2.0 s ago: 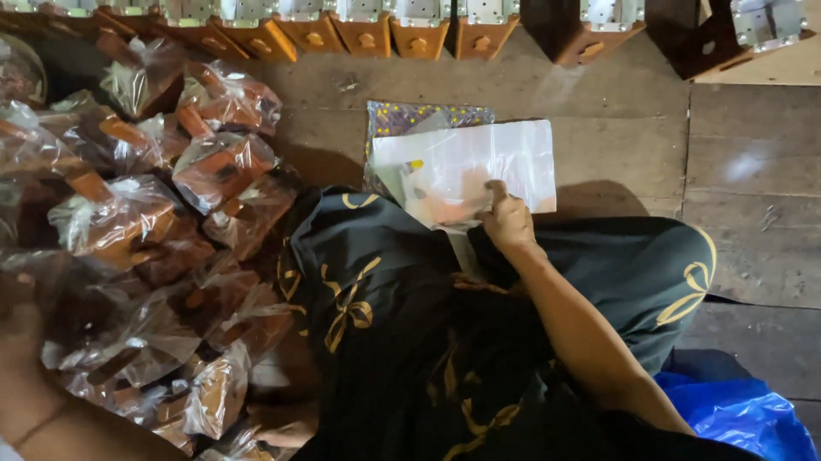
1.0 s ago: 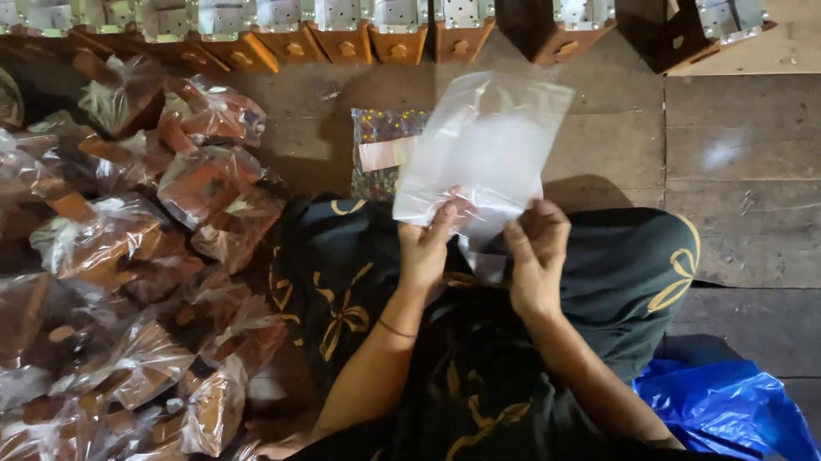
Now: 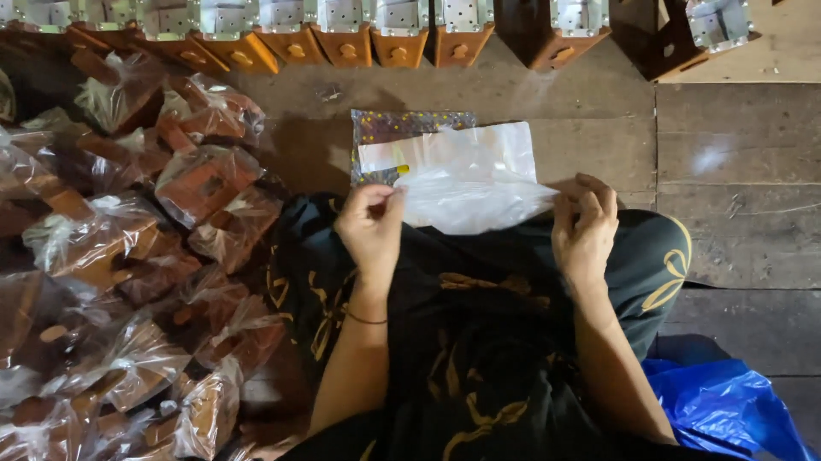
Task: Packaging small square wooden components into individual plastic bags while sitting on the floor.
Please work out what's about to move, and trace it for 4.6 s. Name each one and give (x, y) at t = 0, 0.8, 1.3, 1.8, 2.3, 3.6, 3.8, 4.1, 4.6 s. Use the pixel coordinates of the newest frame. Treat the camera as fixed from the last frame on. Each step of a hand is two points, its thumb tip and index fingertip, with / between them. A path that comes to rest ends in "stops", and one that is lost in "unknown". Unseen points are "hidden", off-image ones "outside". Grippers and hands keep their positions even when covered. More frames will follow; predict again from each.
clear plastic bag: (475, 205) (469, 205) (477, 209) (482, 196) (475, 189) (443, 207) (433, 211) (430, 221) (415, 216)
wooden burner with square metal top: (570, 31) (570, 31) (570, 31) (578, 20) (561, 128) (558, 195) (505, 213) (491, 219) (464, 213)
left hand: (403, 188)/(394, 189) (404, 209)/(405, 201) (434, 225)/(438, 221) (432, 199)/(443, 205) (440, 208)/(425, 200) (431, 213)/(424, 204) (405, 210)/(406, 207) (417, 207)/(419, 207) (392, 200)/(399, 202)
right hand: (562, 196)/(568, 200) (546, 207)/(538, 175) (548, 179)/(548, 155) (587, 38)/(583, 30) (547, 146)/(553, 142) (563, 240)/(593, 217) (540, 242)/(562, 243) (524, 249)/(536, 254) (493, 242)/(502, 239)

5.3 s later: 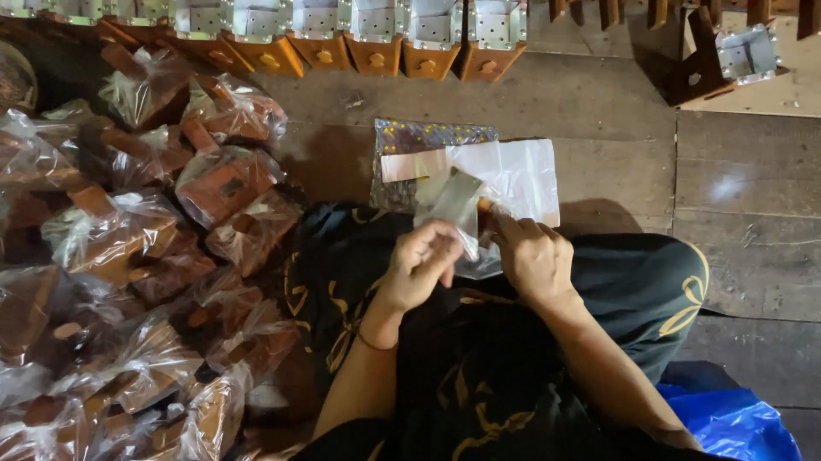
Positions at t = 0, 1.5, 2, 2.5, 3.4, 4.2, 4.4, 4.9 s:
clear plastic bag: (462, 220) (509, 218) (511, 213) (498, 217) (501, 219) (498, 220) (491, 219) (504, 214)
wooden burner with square metal top: (464, 215) (522, 217) (519, 215) (509, 217) (511, 220) (509, 221) (500, 220) (513, 215)
left hand: (459, 247)/(462, 242) (490, 242)/(484, 243) (469, 195)/(474, 192) (490, 192)/(469, 176) (481, 200)/(467, 166) (475, 199)/(485, 191) (458, 198)/(463, 196) (483, 192)/(484, 193)
right hand: (493, 236)/(499, 221) (577, 217)/(576, 214) (583, 196)/(571, 200) (517, 185)/(537, 172) (505, 193)/(499, 189) (500, 209)/(500, 210) (517, 205)/(518, 200) (539, 197)/(539, 202)

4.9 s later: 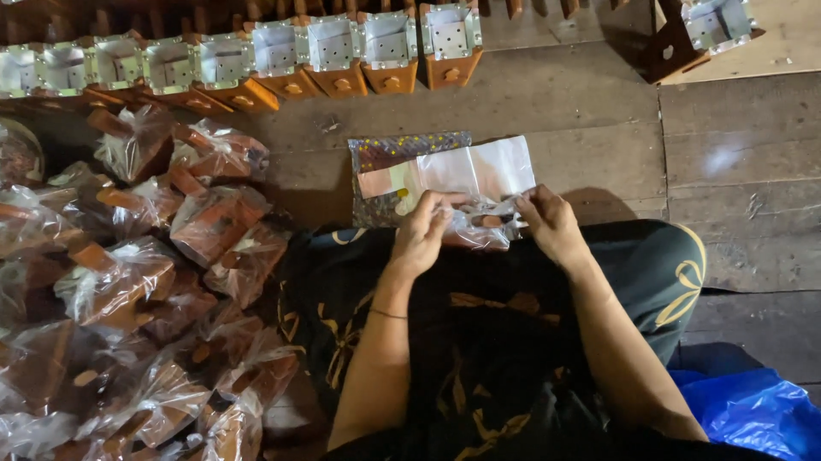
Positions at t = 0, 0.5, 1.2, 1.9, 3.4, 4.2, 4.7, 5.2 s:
clear plastic bag: (482, 223) (482, 229) (482, 232) (479, 233) (175, 207) (207, 262) stops
wooden burner with square metal top: (482, 227) (483, 234) (483, 236) (481, 237) (179, 216) (209, 265) stops
clear plastic bag: hidden hidden hidden hidden (456, 197) (456, 197) (465, 191) (486, 186)
left hand: (454, 207)/(457, 207) (474, 208)/(458, 194) (455, 214)/(446, 179) (461, 215)/(460, 191) (153, 224)/(138, 215) (197, 247)/(135, 229) (367, 248)/(339, 222) (480, 243)/(468, 207)
right hand: (517, 201)/(520, 206) (473, 194)/(474, 201) (470, 211)/(467, 210) (474, 209)/(471, 203) (534, 188)/(535, 179) (506, 196)/(533, 183) (525, 192)/(539, 191) (545, 190)/(545, 190)

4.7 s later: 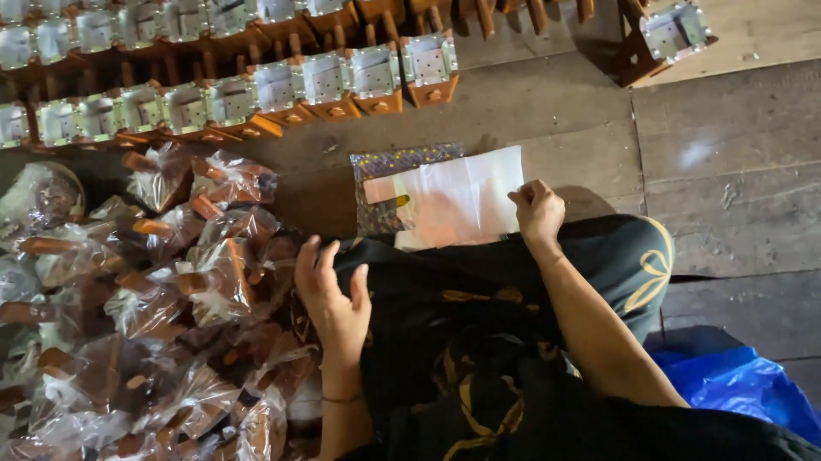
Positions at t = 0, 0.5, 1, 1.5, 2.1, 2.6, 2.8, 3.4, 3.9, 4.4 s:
clear plastic bag: (452, 199) (465, 197) (481, 211) (519, 221) (514, 251) (530, 237) (511, 228) (537, 256) (528, 270) (576, 248)
left hand: (360, 261)/(334, 241) (458, 251)/(443, 221) (473, 229)/(485, 203) (490, 262)/(440, 170) (521, 247)/(514, 173) (482, 268)/(469, 270) (435, 250)/(424, 253) (497, 289)/(488, 231) (490, 297)/(473, 182) (475, 312)/(495, 254)
right hand: (510, 194)/(523, 192) (523, 194)/(523, 194) (544, 241)/(525, 249) (614, 256)/(571, 250) (550, 243)/(563, 211) (599, 220)/(600, 223) (586, 233)/(588, 234) (567, 252)/(585, 243) (559, 281)/(539, 263) (647, 267)/(676, 211)

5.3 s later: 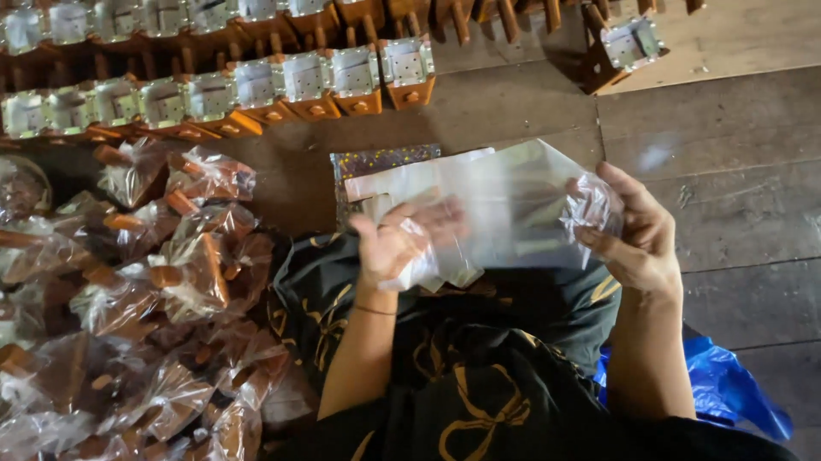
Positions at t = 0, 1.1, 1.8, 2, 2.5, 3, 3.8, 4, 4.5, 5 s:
clear plastic bag: (507, 218) (438, 218) (445, 211) (487, 140) (417, 208) (426, 214) (437, 199) (425, 207) (378, 227) (375, 226)
wooden burner with square metal top: (622, 53) (622, 53) (622, 53) (622, 53) (623, 47) (556, 132) (539, 167) (554, 162) (450, 210) (391, 222)
left hand: (351, 220)/(438, 192) (372, 210)/(360, 208) (387, 205)/(380, 180) (407, 170)/(413, 177) (413, 229)/(411, 228) (427, 228)/(429, 232) (443, 231)/(442, 212) (431, 233)/(426, 210) (401, 249)/(391, 223) (413, 265)/(431, 250)
right hand: (582, 241)/(603, 169) (509, 208)/(519, 214) (522, 183)/(497, 169) (563, 174)/(578, 153) (637, 84)/(632, 51) (536, 159)/(542, 161) (560, 165)/(567, 159) (577, 183)/(585, 175) (472, 223)/(474, 217) (428, 220)/(443, 220)

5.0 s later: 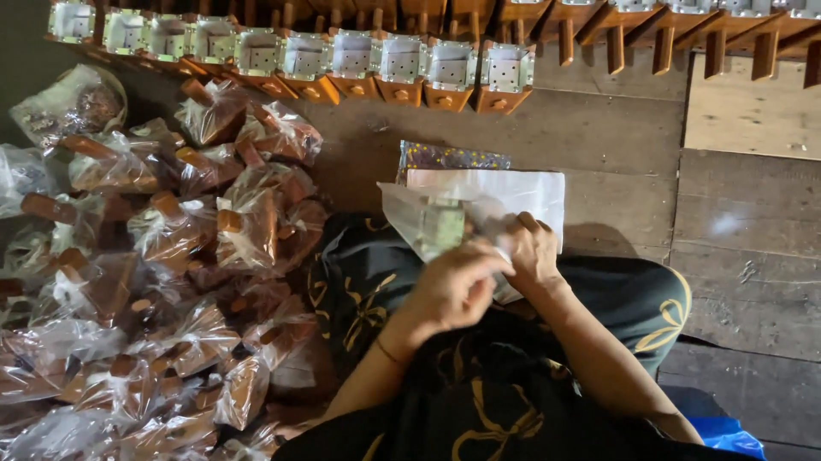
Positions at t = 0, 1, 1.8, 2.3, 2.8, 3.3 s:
clear plastic bag: (446, 228) (476, 240) (512, 246) (498, 246) (511, 254) (495, 254)
wooden burner with square metal top: (455, 227) (480, 240) (526, 251) (508, 246) (524, 253) (504, 257)
left hand: (488, 279)/(512, 269) (446, 243)/(442, 257) (488, 257)/(486, 256) (473, 198)/(471, 192) (505, 215)/(509, 194) (481, 228)/(479, 210)
right hand: (492, 234)/(507, 238) (479, 242)/(503, 230) (566, 238)/(556, 241) (527, 205)/(531, 197) (501, 208)/(499, 218) (500, 233)/(497, 229)

